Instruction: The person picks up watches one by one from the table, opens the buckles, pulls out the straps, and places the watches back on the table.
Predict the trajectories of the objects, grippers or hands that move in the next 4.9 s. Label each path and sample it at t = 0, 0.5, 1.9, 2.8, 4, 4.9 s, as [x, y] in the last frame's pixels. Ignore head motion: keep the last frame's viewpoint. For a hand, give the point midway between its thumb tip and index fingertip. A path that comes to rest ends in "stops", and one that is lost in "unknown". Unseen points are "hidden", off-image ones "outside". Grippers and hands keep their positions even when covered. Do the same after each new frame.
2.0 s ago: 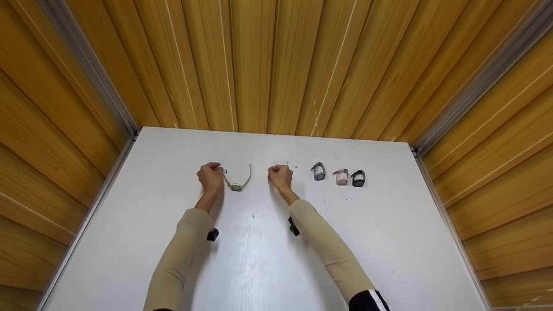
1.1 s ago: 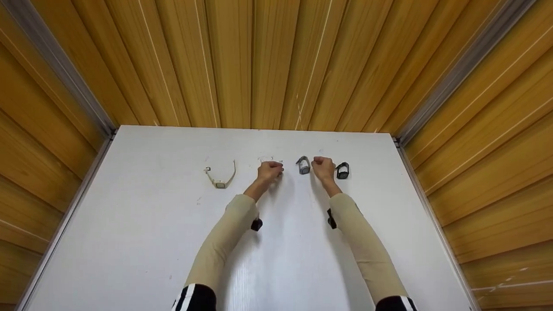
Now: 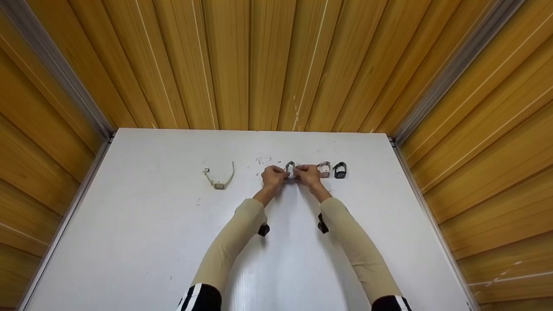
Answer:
blue-gray wristwatch: [290, 171] [282, 163] [265, 181] [268, 178] [267, 185] [267, 189]
left hand: [291, 176] [285, 169] [270, 179] [271, 182] [271, 185] [272, 190]
right hand: [299, 172] [292, 163] [276, 177] [283, 172] [277, 182] [278, 184]

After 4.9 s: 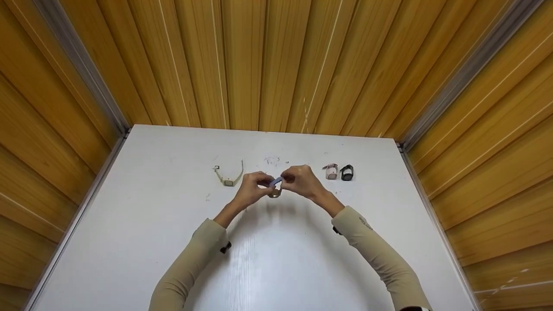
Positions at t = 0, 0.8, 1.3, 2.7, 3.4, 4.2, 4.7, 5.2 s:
right hand: [286, 182] [282, 181] [285, 176] [287, 168] [286, 170] [285, 170] [283, 174] [282, 179]

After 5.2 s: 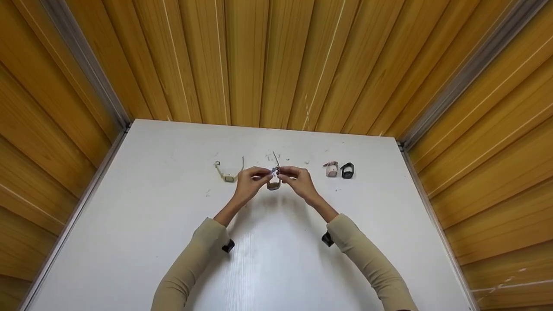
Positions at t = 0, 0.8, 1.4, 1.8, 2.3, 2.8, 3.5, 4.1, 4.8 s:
blue-gray wristwatch: [274, 179] [276, 181] [276, 180] [276, 179] [276, 178] [271, 173] [266, 177] [263, 179] [255, 170]
left hand: [276, 177] [281, 175] [274, 169] [270, 166] [269, 167] [267, 164] [260, 170] [258, 172] [290, 170]
right hand: [283, 176] [283, 177] [285, 180] [287, 178] [292, 170] [287, 166] [279, 172] [277, 173] [333, 175]

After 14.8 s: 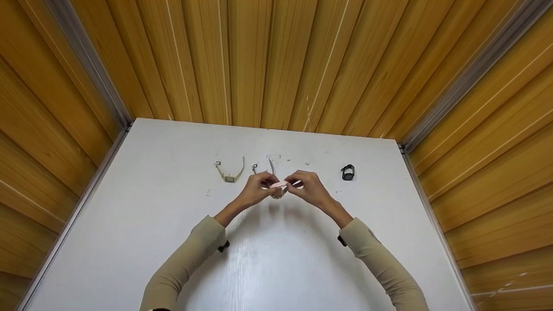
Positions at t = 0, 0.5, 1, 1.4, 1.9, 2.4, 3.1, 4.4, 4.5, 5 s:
right hand: [290, 186] [291, 185] [294, 183] [295, 182] [293, 179] [291, 183] [295, 178] [292, 179] [293, 177] [298, 174]

